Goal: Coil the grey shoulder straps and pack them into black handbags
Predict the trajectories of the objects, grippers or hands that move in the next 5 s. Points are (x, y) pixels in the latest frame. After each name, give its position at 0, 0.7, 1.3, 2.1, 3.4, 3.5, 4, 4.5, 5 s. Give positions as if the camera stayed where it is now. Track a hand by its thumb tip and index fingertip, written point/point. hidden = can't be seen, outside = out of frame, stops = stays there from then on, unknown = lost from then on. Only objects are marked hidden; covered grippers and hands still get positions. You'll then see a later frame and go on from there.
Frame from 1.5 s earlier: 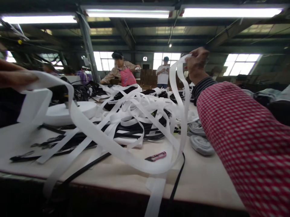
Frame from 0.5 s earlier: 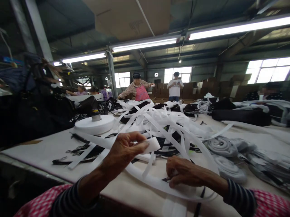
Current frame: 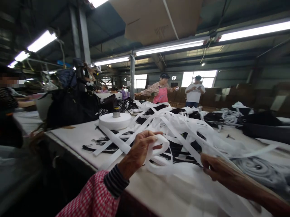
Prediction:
white webbing strip: (159, 143) (159, 150) (154, 159) (155, 162) (153, 164) (154, 164) (155, 161) (144, 146) (154, 148)
pink-handled thread snips: (180, 175) (171, 156) (167, 163) (166, 170) (165, 168) (165, 167) (165, 166) (182, 163) (189, 172)
left hand: (161, 138)/(155, 142) (157, 149)/(155, 155) (156, 155)/(156, 160) (158, 154)/(157, 158) (158, 158)/(155, 164) (159, 159)/(157, 165) (163, 165)/(158, 170) (150, 138)/(148, 139) (164, 141)/(158, 145)
right hand: (204, 171)/(207, 173) (163, 154)/(170, 165) (161, 155)/(164, 168) (164, 157)/(166, 168) (162, 156)/(166, 167) (162, 157)/(166, 167) (163, 157)/(167, 166) (184, 160)/(186, 166) (181, 154)/(180, 156)

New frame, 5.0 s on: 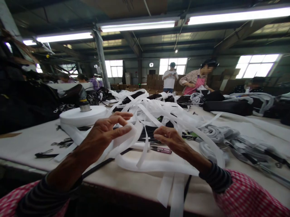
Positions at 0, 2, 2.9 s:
white webbing strip: (123, 137) (188, 189) (163, 160)
left hand: (133, 127)/(129, 132) (186, 174)/(183, 185) (169, 162)/(158, 165)

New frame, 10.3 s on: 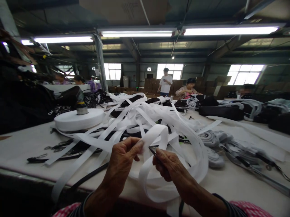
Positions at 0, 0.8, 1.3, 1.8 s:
white webbing strip: (152, 135) (147, 137) stops
pink-handled thread snips: (155, 154) (152, 153) (150, 151) (147, 147)
right hand: (156, 145)/(155, 165) (147, 144)/(149, 162) (145, 142)/(147, 159) (141, 141)/(146, 155)

